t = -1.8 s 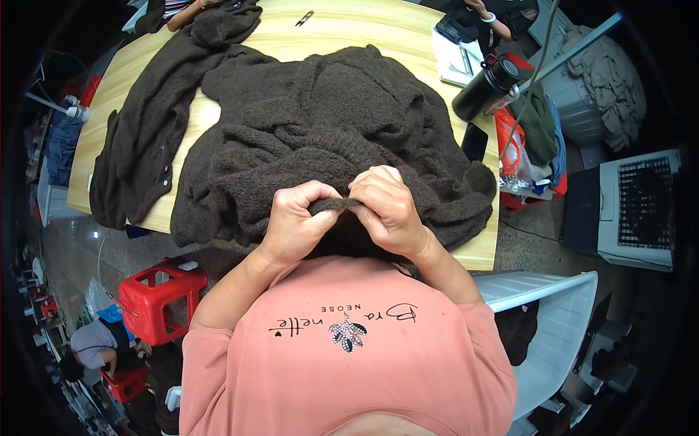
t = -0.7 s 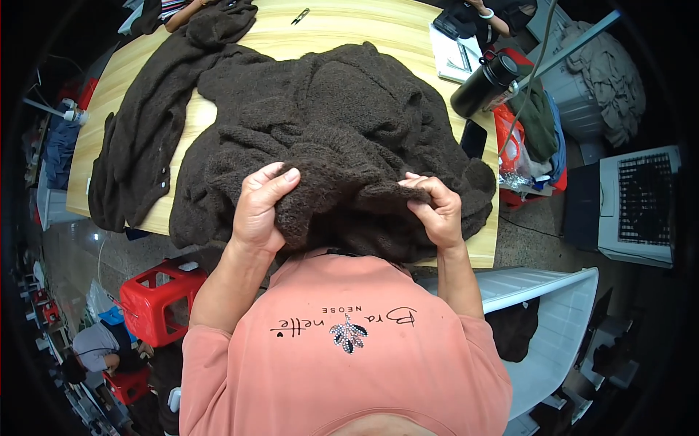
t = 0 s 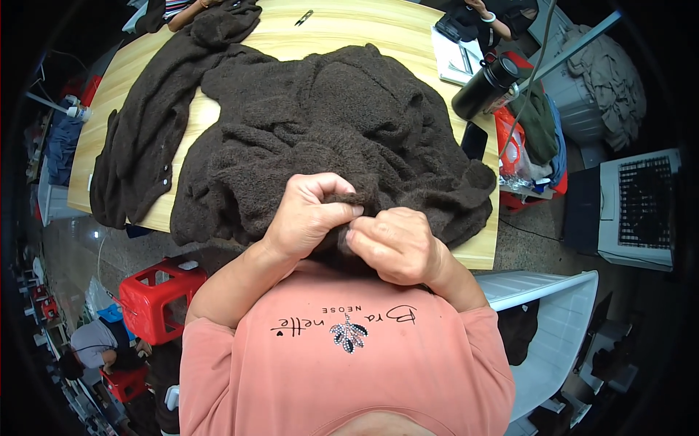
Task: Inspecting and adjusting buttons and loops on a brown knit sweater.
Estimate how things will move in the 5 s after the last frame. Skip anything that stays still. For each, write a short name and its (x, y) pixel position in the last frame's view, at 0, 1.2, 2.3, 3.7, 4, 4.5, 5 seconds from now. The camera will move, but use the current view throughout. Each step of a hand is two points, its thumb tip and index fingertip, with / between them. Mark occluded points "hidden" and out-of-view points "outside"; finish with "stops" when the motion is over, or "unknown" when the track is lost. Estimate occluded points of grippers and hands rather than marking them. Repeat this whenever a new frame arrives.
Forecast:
left hand: (354, 204)/(354, 200) (341, 217)/(345, 208) (337, 210)/(344, 199) (314, 177)/(320, 173) (299, 173)/(304, 162) (358, 203)/(358, 195) (355, 204)/(361, 202)
right hand: (371, 242)/(362, 235) (364, 220)/(358, 211) (353, 217)/(359, 206) (368, 248)/(376, 208) (396, 224)/(384, 210) (396, 233)/(392, 229) (374, 216)/(370, 213)

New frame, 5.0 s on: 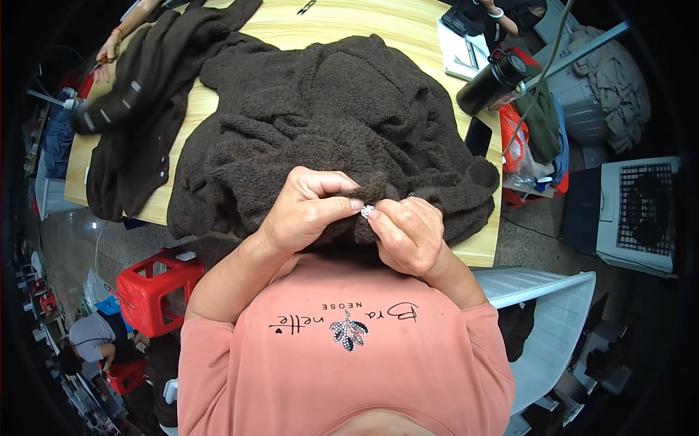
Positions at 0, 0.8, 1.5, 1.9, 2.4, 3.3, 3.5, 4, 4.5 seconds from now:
left hand: (359, 203)/(366, 200) (347, 201)/(351, 189) (330, 192)/(346, 182) (329, 188)/(338, 177) (338, 205)/(347, 200) (336, 188)/(332, 192) (347, 200)/(344, 201) (333, 196)/(329, 202) (332, 203)/(332, 201)
right hand: (379, 215)/(375, 213) (373, 204)/(362, 194) (369, 202)/(359, 189) (363, 192)/(357, 179) (364, 210)/(364, 196) (388, 205)/(376, 180) (365, 208)/(361, 194) (366, 188)/(364, 188) (356, 205)/(356, 196)

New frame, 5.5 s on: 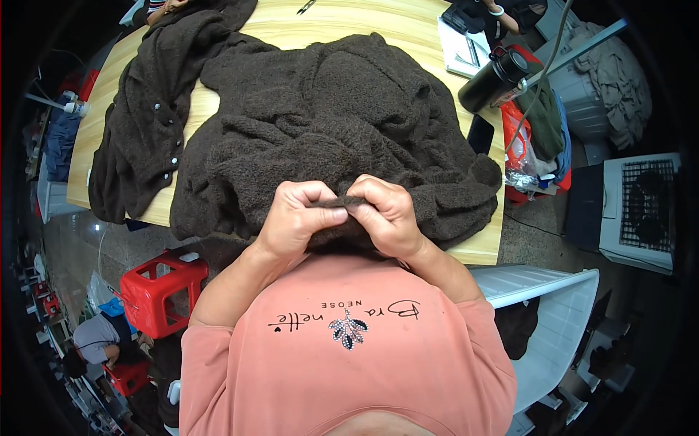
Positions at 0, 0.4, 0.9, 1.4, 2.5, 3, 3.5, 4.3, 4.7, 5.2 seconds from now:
left hand: (344, 214)/(339, 214) (341, 205)/(340, 206) (282, 178)/(299, 166) (357, 200)/(357, 198) (346, 206)/(348, 196) (340, 204)/(344, 196) (338, 204)/(345, 198) (324, 197)/(332, 187) (290, 181)/(292, 177) (338, 216)/(337, 210)
right hand: (351, 206)/(350, 205) (358, 202)/(359, 195) (394, 212)/(398, 200) (400, 242)/(397, 237) (367, 205)/(355, 195) (371, 206)/(352, 193) (372, 215)/(363, 203) (367, 201)/(362, 186) (397, 188)/(392, 174) (352, 216)/(352, 204)

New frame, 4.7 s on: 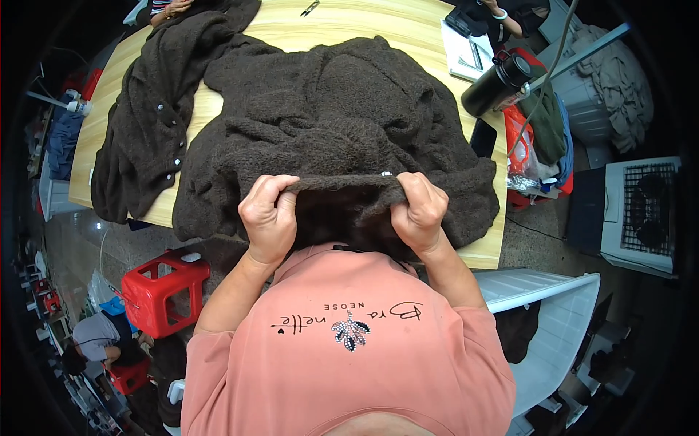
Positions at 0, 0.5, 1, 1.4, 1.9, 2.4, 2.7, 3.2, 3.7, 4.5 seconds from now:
dark brown knit sweater: (341, 161) (344, 166) (345, 165) (347, 162) (351, 162) (307, 170) (309, 163) (303, 165) (310, 172) (322, 171)
left hand: (294, 185)/(295, 180) (341, 221)/(340, 215) (352, 218)/(351, 221) (304, 194)/(308, 192) (286, 176)/(294, 174) (332, 190)/(332, 183) (354, 204)/(358, 203) (344, 198)/(352, 195) (335, 194)/(335, 183) (329, 198)/(331, 187)
right hand: (400, 193)/(395, 179) (355, 220)/(356, 209) (358, 211)/(358, 211) (387, 222)/(386, 196) (404, 228)/(399, 207) (409, 218)/(400, 213) (361, 222)/(352, 218) (363, 213)/(357, 211) (360, 199)/(350, 191) (359, 198)/(344, 188)

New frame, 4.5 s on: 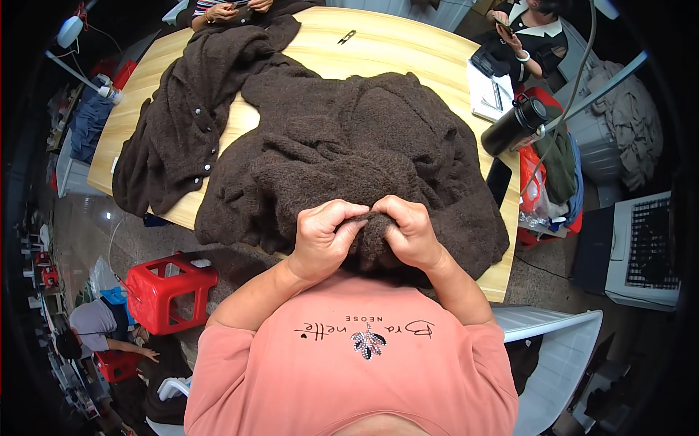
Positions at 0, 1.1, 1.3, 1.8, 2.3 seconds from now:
left hand: (361, 220)/(365, 210) (364, 222)/(370, 219) (359, 226)/(367, 219) (366, 228)/(367, 222) (364, 231)/(369, 229)
right hand: (386, 223)/(375, 213) (388, 230)/(382, 224) (387, 230)/(379, 219) (391, 234)/(383, 227) (390, 250)/(387, 240)

